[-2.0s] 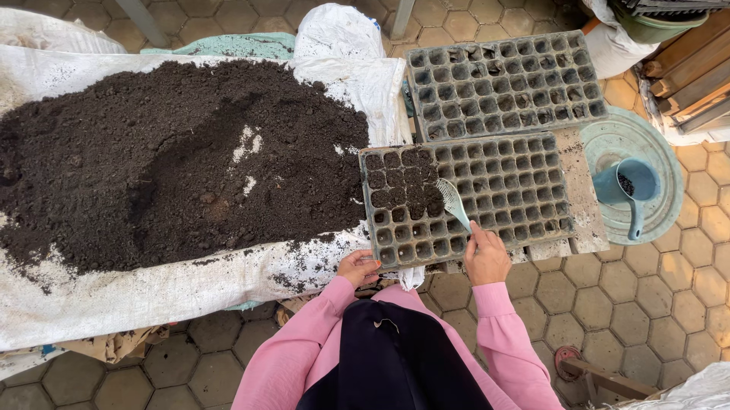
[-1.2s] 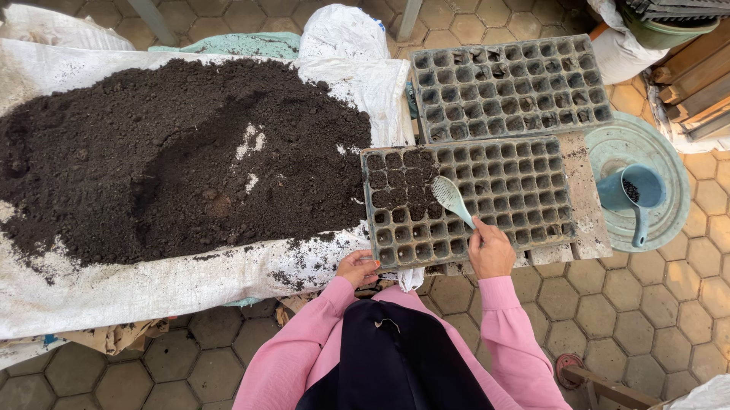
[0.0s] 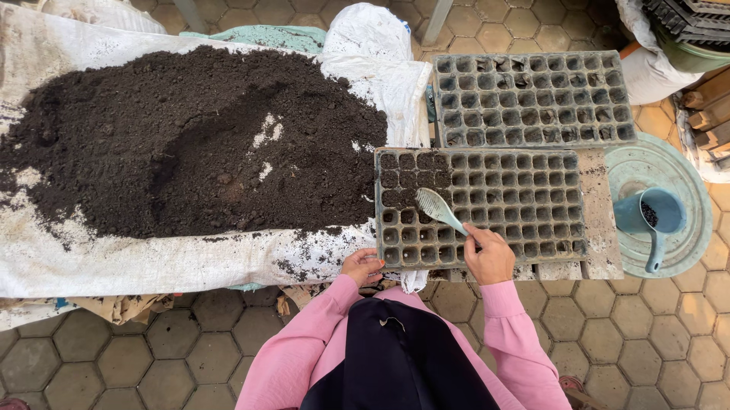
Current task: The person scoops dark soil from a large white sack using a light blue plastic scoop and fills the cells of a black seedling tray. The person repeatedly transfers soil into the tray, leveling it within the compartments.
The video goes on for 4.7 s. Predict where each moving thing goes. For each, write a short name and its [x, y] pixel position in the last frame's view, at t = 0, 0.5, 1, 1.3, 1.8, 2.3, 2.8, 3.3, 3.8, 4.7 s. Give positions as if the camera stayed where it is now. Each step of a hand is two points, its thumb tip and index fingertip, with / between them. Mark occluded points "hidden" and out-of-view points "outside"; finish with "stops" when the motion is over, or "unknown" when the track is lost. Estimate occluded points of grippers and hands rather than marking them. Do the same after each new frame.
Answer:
light blue plastic scoop: [441, 212] [373, 209] [345, 216] [352, 214] [435, 223] [429, 229] [426, 225] [426, 227] [430, 230] [322, 204]
right hand: [470, 235]/[466, 224] [405, 230]/[398, 219] [367, 226]/[363, 220] [374, 225]/[370, 220] [451, 253]/[451, 240] [447, 265]/[446, 251] [446, 263]/[444, 248] [451, 263]/[448, 249] [453, 263]/[452, 250] [348, 214]/[342, 207]

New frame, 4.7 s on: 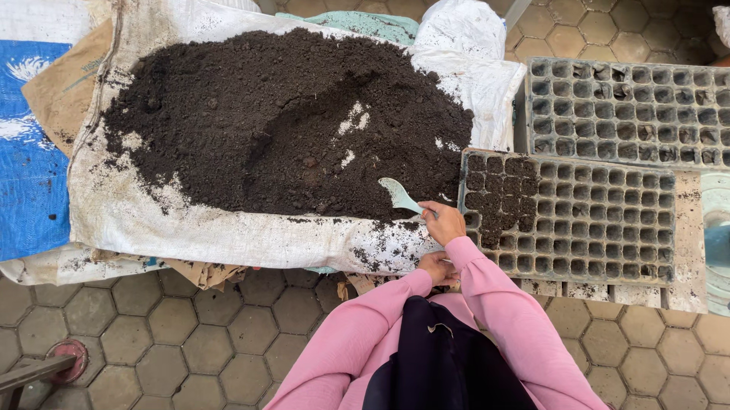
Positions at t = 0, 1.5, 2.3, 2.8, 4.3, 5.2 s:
light blue plastic scoop: [401, 198] [508, 244] [515, 243] [469, 220] [403, 200] [541, 249]
left hand: [459, 266]/[459, 258] [457, 265]/[455, 255] [459, 267]/[457, 255] [453, 266]/[454, 256] [450, 264]/[453, 257] [451, 254]/[448, 247]
right hand: [427, 211]/[421, 204] [524, 283]/[525, 269] [540, 276]/[537, 262] [494, 256]/[494, 243] [426, 218]/[422, 210] [558, 282]/[561, 271]

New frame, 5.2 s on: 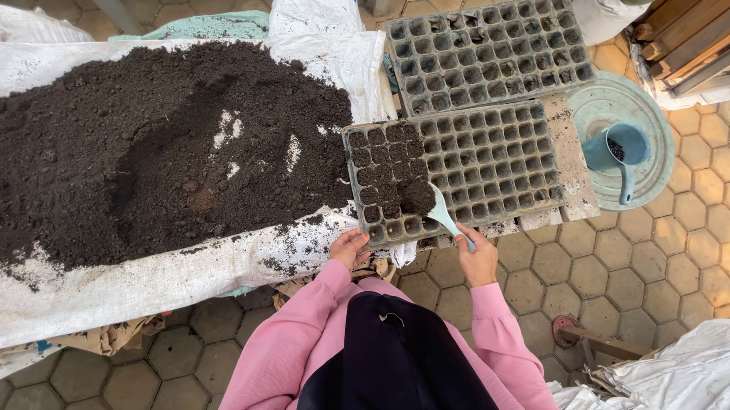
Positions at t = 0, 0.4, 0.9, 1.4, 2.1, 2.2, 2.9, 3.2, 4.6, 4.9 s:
light blue plastic scoop: [439, 211] [456, 211] [446, 198] [444, 199] [403, 201] [381, 199] [277, 143] [290, 189] [419, 206] [429, 209]
left hand: [366, 237]/[363, 231] [367, 237]/[364, 231] [371, 239]/[367, 231] [368, 241]/[365, 232] [368, 244]/[366, 233] [370, 244]/[368, 234] [370, 246]/[371, 234] [373, 244]/[374, 235] [377, 237]/[377, 232] [383, 236]/[382, 233]
right hand: [460, 237]/[461, 226] [477, 237]/[477, 227] [474, 232]/[471, 220] [467, 224]/[467, 213] [429, 226]/[430, 214] [408, 225]/[409, 213] [314, 166]/[299, 152] [322, 196]/[314, 190] [454, 212]/[446, 206] [462, 213]/[454, 207]

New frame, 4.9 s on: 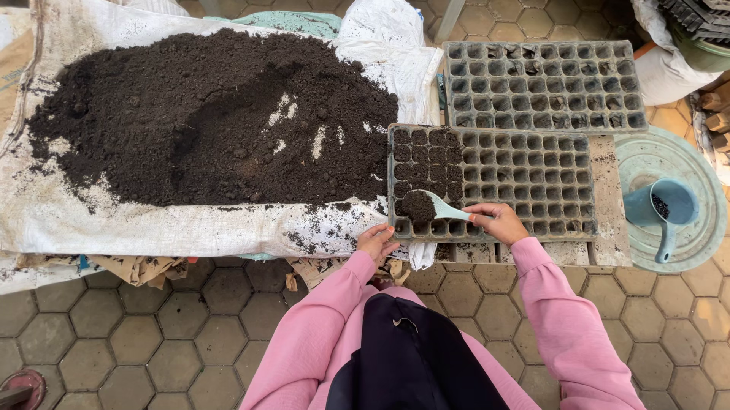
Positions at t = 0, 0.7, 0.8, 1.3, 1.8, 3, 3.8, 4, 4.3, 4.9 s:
light blue plastic scoop: [440, 208] [440, 211] [440, 212] [435, 209] [439, 213] [373, 114] [334, 148] [358, 144] [347, 174] [326, 171]
right hand: [472, 218]/[465, 211] [472, 224]/[467, 214] [471, 225]/[466, 216] [472, 222]/[466, 212] [479, 229]/[472, 219] [396, 144]/[390, 131] [355, 172]/[352, 159] [373, 176]/[373, 164] [364, 188]/[363, 183] [344, 185]/[339, 179]

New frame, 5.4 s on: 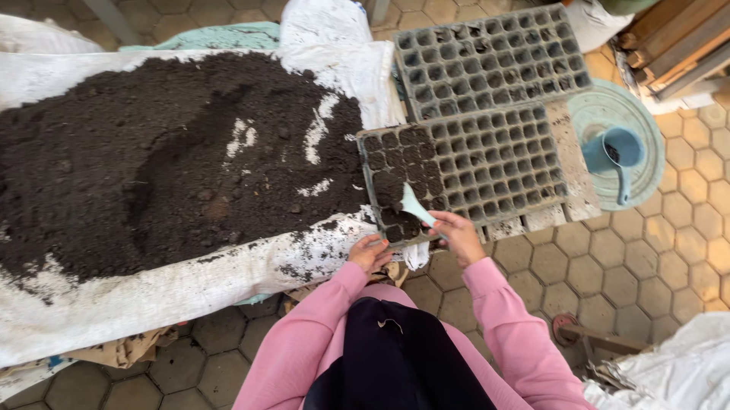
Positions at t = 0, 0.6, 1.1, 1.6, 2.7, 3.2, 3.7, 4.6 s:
light blue plastic scoop: [411, 204] [489, 166] [484, 144] [464, 139] [442, 145] [360, 174] [352, 188] [322, 207]
left hand: [385, 243]/[382, 236] [396, 241]/[393, 238] [397, 246]/[393, 239] [394, 245]/[391, 240] [392, 247]/[389, 238] [398, 247]/[397, 240] [398, 246]/[396, 239] [392, 244]/[394, 245]
right hand: [436, 224]/[430, 213] [507, 187]/[504, 177] [504, 169]/[502, 158] [484, 169]/[482, 157] [473, 176]/[465, 164] [397, 193]/[387, 183] [353, 221]/[357, 208] [341, 212]/[336, 208]

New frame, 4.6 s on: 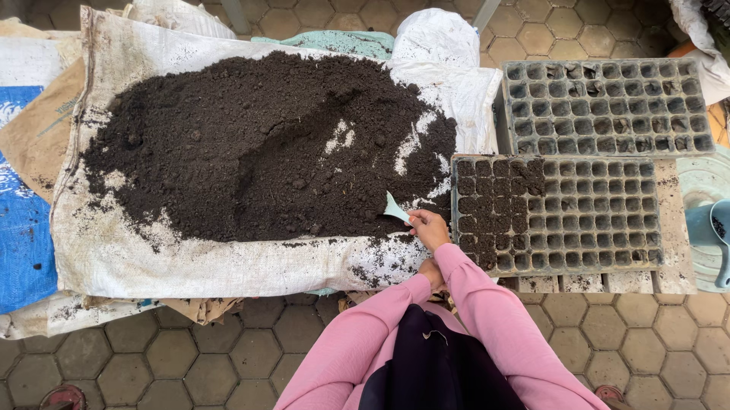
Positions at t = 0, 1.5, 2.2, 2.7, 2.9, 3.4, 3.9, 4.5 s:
light blue plastic scoop: [394, 210] [572, 222] [579, 219] [567, 215] [575, 215] [570, 197] [550, 177] [556, 176]
right hand: [412, 219]/[407, 214] [587, 251]/[587, 239] [595, 250]/[596, 239] [589, 249]/[590, 237] [594, 245]/[596, 235] [584, 231]/[587, 220] [567, 209]/[569, 197] [562, 208]/[567, 198]

